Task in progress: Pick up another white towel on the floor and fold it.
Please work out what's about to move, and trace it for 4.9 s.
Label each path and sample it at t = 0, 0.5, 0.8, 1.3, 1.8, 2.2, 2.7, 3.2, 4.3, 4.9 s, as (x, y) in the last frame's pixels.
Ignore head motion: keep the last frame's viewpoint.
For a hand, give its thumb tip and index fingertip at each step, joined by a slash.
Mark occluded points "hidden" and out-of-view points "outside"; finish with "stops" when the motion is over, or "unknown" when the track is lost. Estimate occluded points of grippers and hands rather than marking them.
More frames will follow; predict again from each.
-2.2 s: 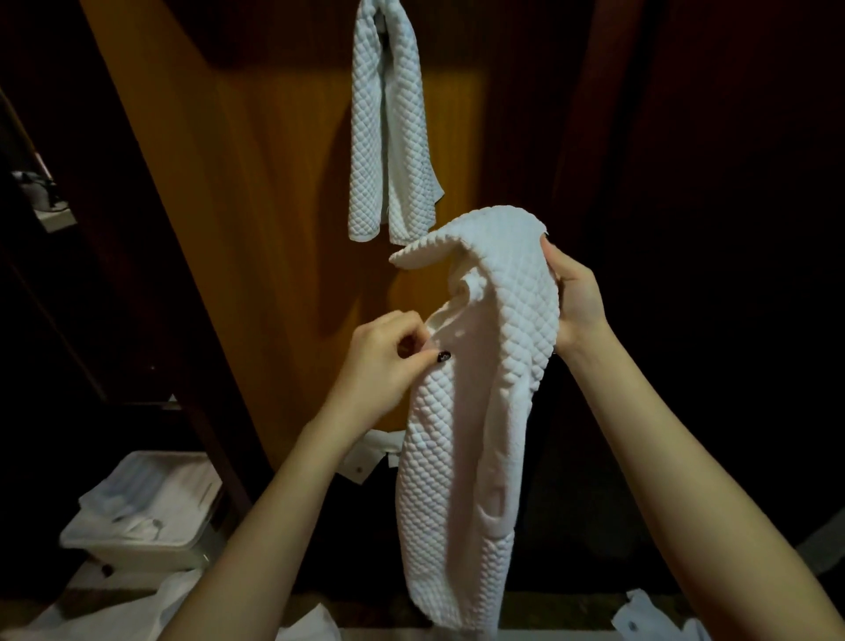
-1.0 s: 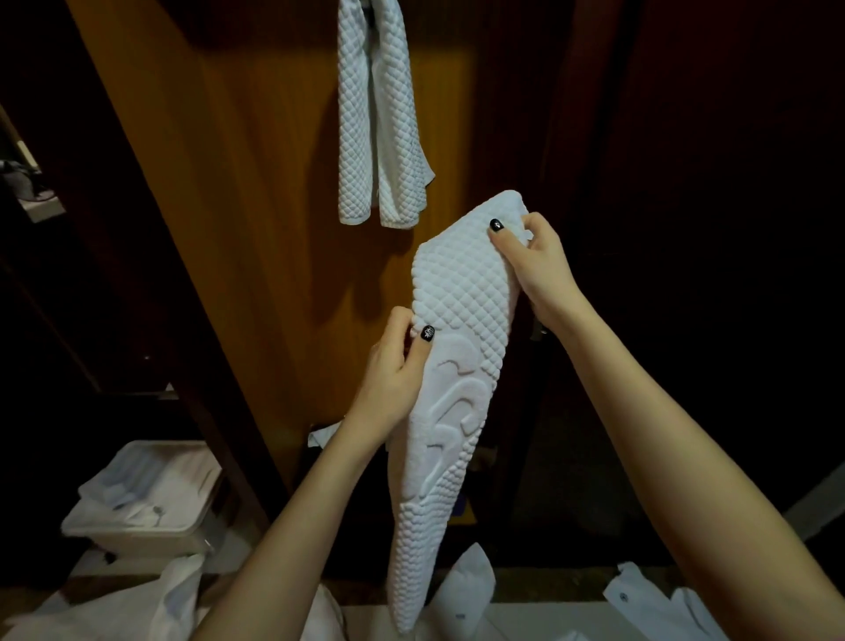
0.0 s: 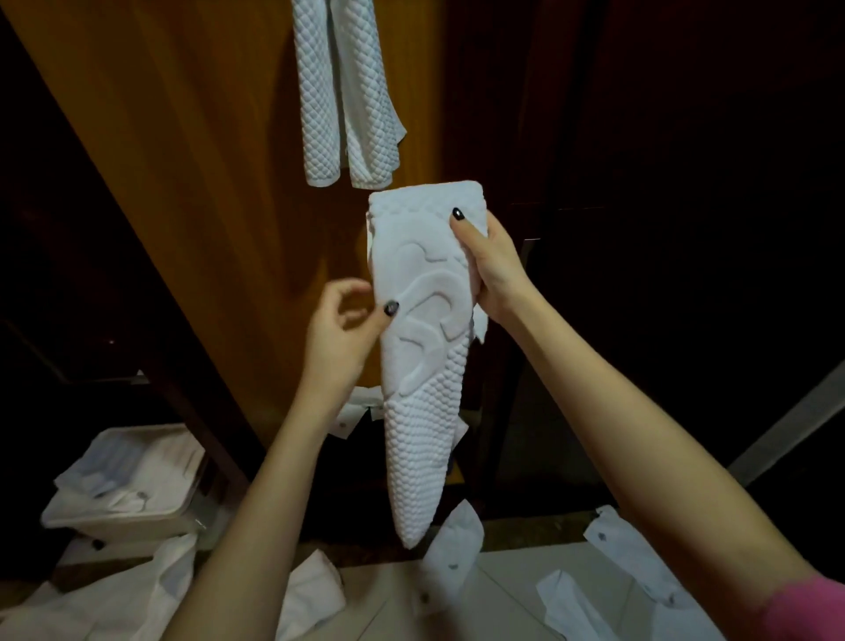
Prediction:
white quilted towel with embossed logo: (425, 337) (435, 340) (435, 358) (435, 350) (450, 372) (450, 354) (432, 380) (407, 370) (414, 268) (422, 272)
left hand: (391, 302)/(366, 281) (435, 327)/(429, 311) (429, 357)/(414, 352) (382, 311)/(378, 295) (413, 323)/(404, 299) (417, 337)/(412, 361) (428, 311)/(412, 273) (376, 287)/(356, 263) (363, 404)/(365, 393) (326, 387)/(336, 373)
right hand: (451, 221)/(446, 215) (456, 206)/(443, 203) (444, 215)/(426, 209) (456, 211)/(432, 215) (477, 209)/(440, 217) (462, 212)/(449, 210) (431, 218)/(426, 241) (422, 269)/(407, 281) (456, 162)/(436, 175) (487, 183)/(463, 193)

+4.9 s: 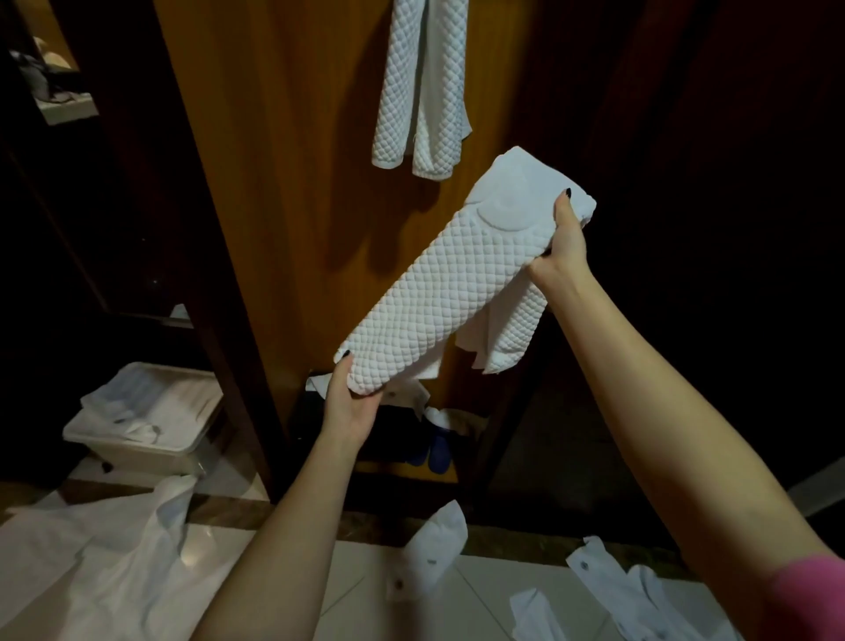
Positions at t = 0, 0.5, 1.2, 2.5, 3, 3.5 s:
white quilted towel with embossed logo: (469, 264) (493, 306) (503, 347) (483, 319) (467, 295) (463, 274)
left hand: (357, 356)/(368, 345) (375, 325)/(392, 329) (475, 321)/(471, 337) (433, 406)/(432, 396) (429, 341)/(426, 328) (443, 267)/(448, 261)
right hand: (549, 190)/(523, 196) (527, 204)/(497, 215) (531, 225)/(502, 234) (538, 223)/(513, 232) (549, 207)/(526, 211) (515, 182)/(507, 176)

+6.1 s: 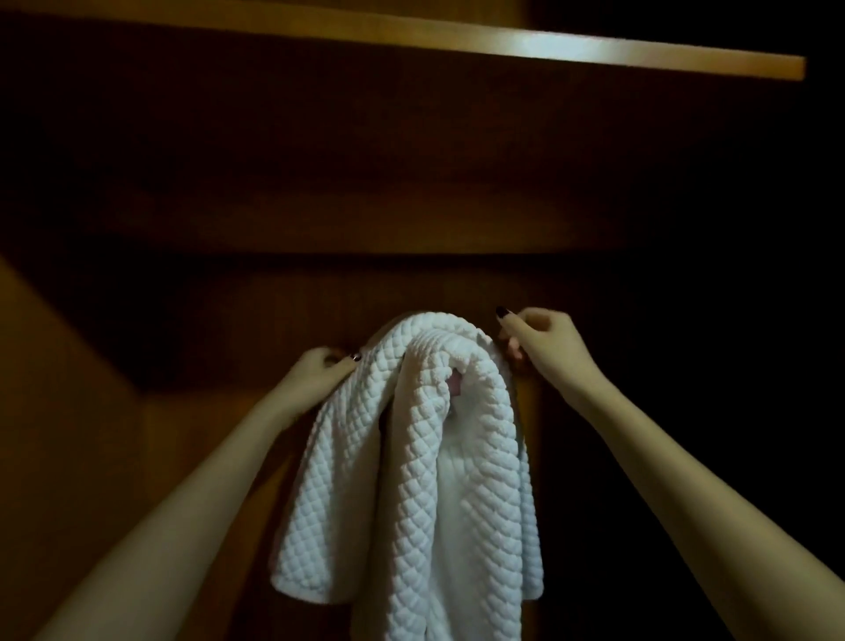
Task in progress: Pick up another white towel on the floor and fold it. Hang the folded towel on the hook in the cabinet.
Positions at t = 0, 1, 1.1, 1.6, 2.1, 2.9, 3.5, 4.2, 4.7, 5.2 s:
white quilted towel with embossed logo: (354, 430) (374, 421) (371, 431) (366, 454) (392, 482) (532, 454) (516, 426) (508, 464) (523, 549) (523, 549)
left hand: (364, 352)/(362, 363) (375, 352)/(388, 338) (371, 396)/(371, 370) (379, 465)/(385, 454) (374, 481)/(370, 445) outside/(579, 597) (523, 465)/(502, 459) (478, 566)/(486, 591) outside unknown
right hand: (499, 313)/(499, 345) (488, 331)/(461, 346) (500, 336)/(467, 345) (537, 391)/(500, 410) (566, 484)/(547, 470) (535, 524)/(524, 520) (531, 553)/(518, 506) (480, 629)/(470, 565) outside unknown

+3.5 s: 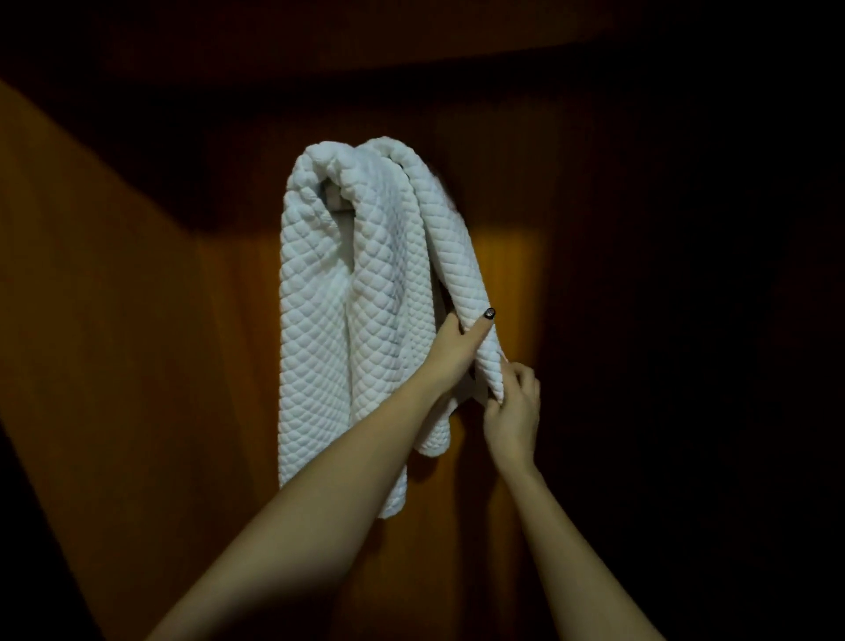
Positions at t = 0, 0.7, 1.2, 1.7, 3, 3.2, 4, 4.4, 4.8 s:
white quilted towel with embossed logo: (457, 264) (426, 292) (386, 484) stops
left hand: (490, 316)/(481, 312) (422, 393)/(436, 417) (351, 625)/(358, 566) outside outside outside outside outside outside
right hand: (499, 401)/(497, 359) (419, 441)/(429, 396) outside/(458, 575) outside outside outside outside outside outside

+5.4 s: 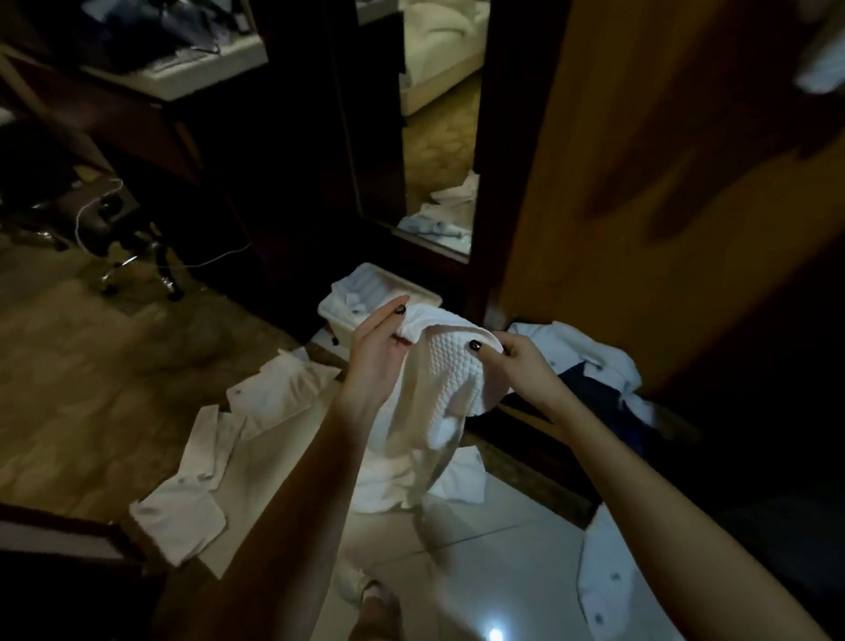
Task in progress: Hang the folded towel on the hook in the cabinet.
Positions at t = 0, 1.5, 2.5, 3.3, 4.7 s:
white quilted towel with blue label: (429, 390) (685, 424) (756, 472) (735, 485) (778, 497)
left hand: (405, 316)/(412, 303) (686, 303)/(665, 326) (749, 365)/(769, 384) outside/(830, 378) outside
right hand: (472, 345)/(482, 369) outside outside outside outside

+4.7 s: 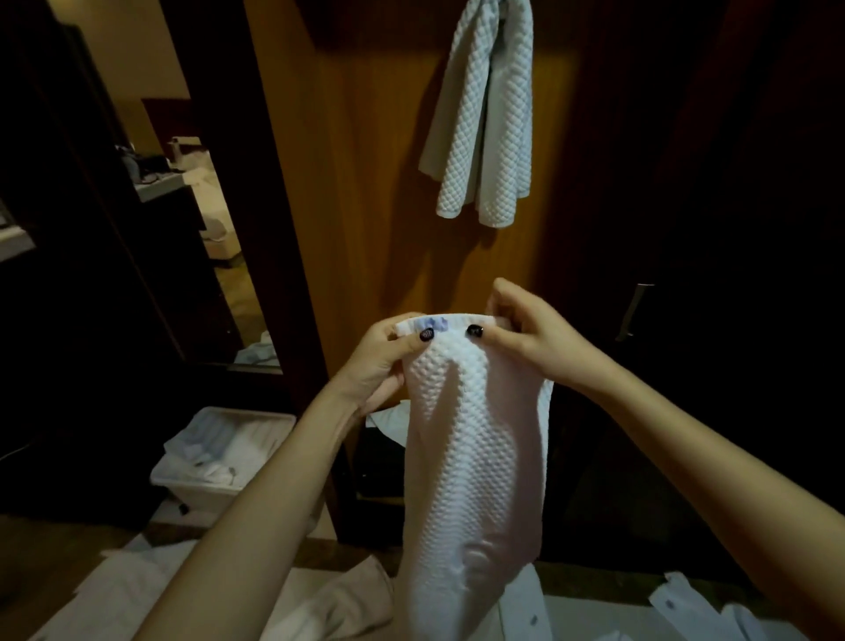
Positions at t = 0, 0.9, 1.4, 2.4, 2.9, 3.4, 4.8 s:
white quilted towel with blue label: (473, 463) (464, 428) (422, 430) (454, 436) (451, 437) (451, 424) (470, 377)
left hand: (436, 333)/(443, 323) (449, 294)/(447, 295) (369, 291)/(369, 285) (453, 297)/(445, 300) (443, 284)/(451, 275) (428, 280)/(439, 267) (415, 329)/(430, 330)
right hand: (468, 326)/(495, 326) (532, 369)/(565, 373) (529, 349)/(563, 380) (495, 349)/(496, 333) (448, 301)/(465, 298) (468, 316)/(489, 301) (513, 214)/(494, 209)

